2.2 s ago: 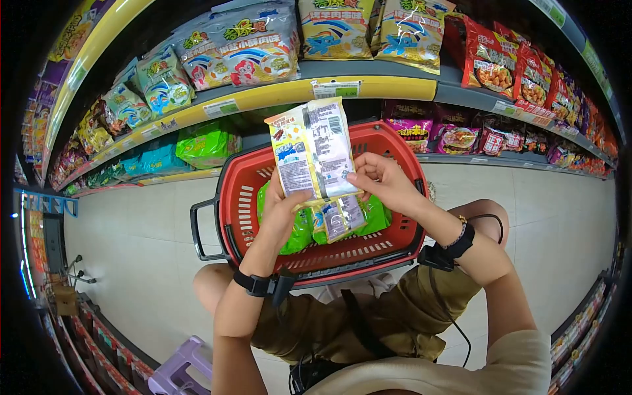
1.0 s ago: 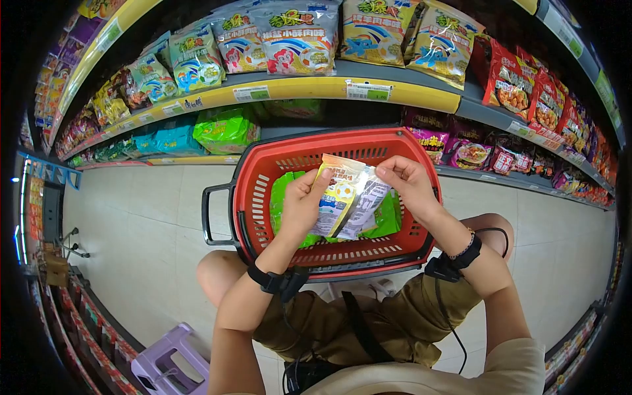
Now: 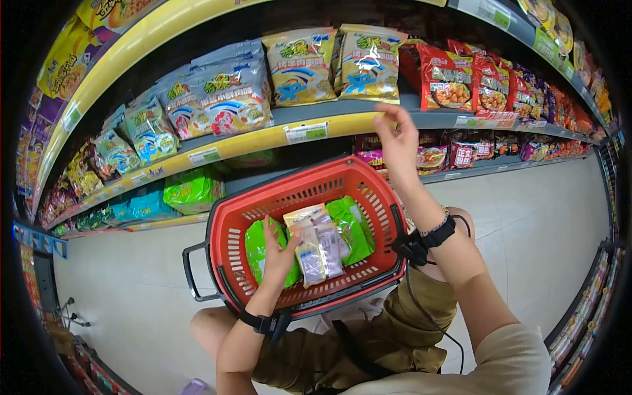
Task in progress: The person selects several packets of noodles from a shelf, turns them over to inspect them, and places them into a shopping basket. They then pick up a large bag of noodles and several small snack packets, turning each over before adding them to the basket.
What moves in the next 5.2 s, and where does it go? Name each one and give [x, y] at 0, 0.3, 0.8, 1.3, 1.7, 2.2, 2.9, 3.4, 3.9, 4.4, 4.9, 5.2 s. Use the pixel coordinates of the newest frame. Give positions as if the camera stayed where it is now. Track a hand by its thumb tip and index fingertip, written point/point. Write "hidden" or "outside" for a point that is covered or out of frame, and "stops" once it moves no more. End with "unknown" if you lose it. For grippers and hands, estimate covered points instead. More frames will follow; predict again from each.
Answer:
yellow noodle packet: [369, 64] [370, 64] [333, 152] [231, 210] [232, 220] [237, 223] [244, 222] [257, 237] [293, 247] stops
yellow noodle packet: [300, 67] [300, 67] [300, 67] [300, 67] [300, 67] [300, 67] [300, 67] [300, 67] [300, 67] [317, 84] [256, 203] [236, 208]
left hand: [298, 233]/[270, 216] [316, 238]/[292, 214] [307, 227]/[295, 207] [212, 212]/[217, 200] [207, 211]/[218, 202] [202, 210]/[216, 203] [181, 215]/[189, 204] [200, 213]/[204, 208] [285, 225]/[269, 202] [281, 216]/[272, 199] [206, 204]/[208, 197] [187, 204]/[194, 198]
right hand: [376, 121]/[379, 110] [387, 91]/[401, 78] [344, 155]/[331, 149] [277, 232]/[269, 221] [279, 238]/[274, 251] [280, 251]/[272, 259] [302, 215]/[297, 223] [301, 212]/[314, 223] [324, 108]/[322, 90] [342, 113]/[348, 90] [293, 213]/[271, 222] [294, 217]/[283, 223]

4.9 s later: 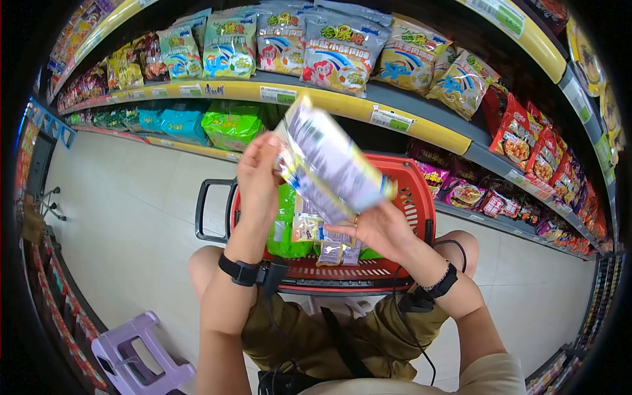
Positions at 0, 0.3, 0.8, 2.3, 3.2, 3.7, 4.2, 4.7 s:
yellow noodle packet: [331, 163] [310, 158] [306, 174] [316, 177] [320, 238] stops
yellow noodle packet: [409, 55] [409, 55] [409, 55] [409, 55] [415, 55] [442, 67] [373, 130] [319, 128]
left hand: [272, 141]/[276, 136] [251, 133]/[259, 130] [246, 132]/[254, 129] [260, 140]/[265, 137] [344, 217]/[348, 195] [356, 137]/[360, 131] [339, 131]/[350, 129] [294, 144]/[301, 135]
right hand: [366, 188]/[337, 188] [367, 193]/[349, 194] [353, 215]/[344, 209] [329, 232]/[327, 216] [430, 56]/[439, 44] [492, 84]/[483, 68] [434, 114]/[401, 113] [355, 187]/[349, 183]

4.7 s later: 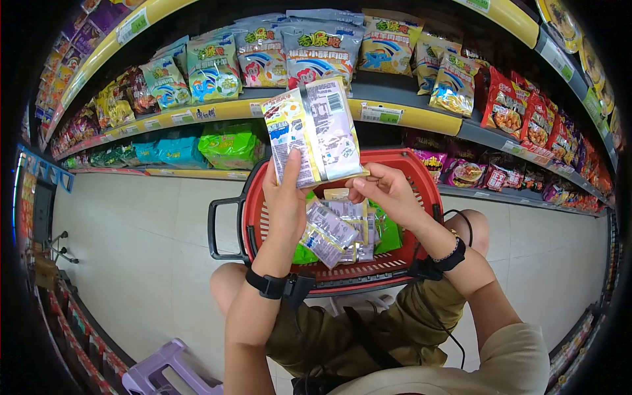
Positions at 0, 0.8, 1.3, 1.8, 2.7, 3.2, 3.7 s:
yellow noodle packet: [313, 134] [349, 160] [343, 193] [357, 229] stops
yellow noodle packet: [454, 84] [454, 84] [454, 84] [454, 84] [308, 154] [314, 158] [316, 166]
left hand: [291, 153]/[296, 144] [346, 191]/[336, 158] [331, 173]/[328, 159] [353, 211]/[340, 179] [284, 152]/[291, 144] [292, 154]/[296, 149] [284, 156]/[299, 154]
right hand: [356, 185]/[350, 182] [379, 159]/[371, 151] [373, 169]/[370, 154] [409, 116]/[428, 94] [357, 185]/[355, 186] [352, 189]/[345, 191] [348, 205]/[340, 196]

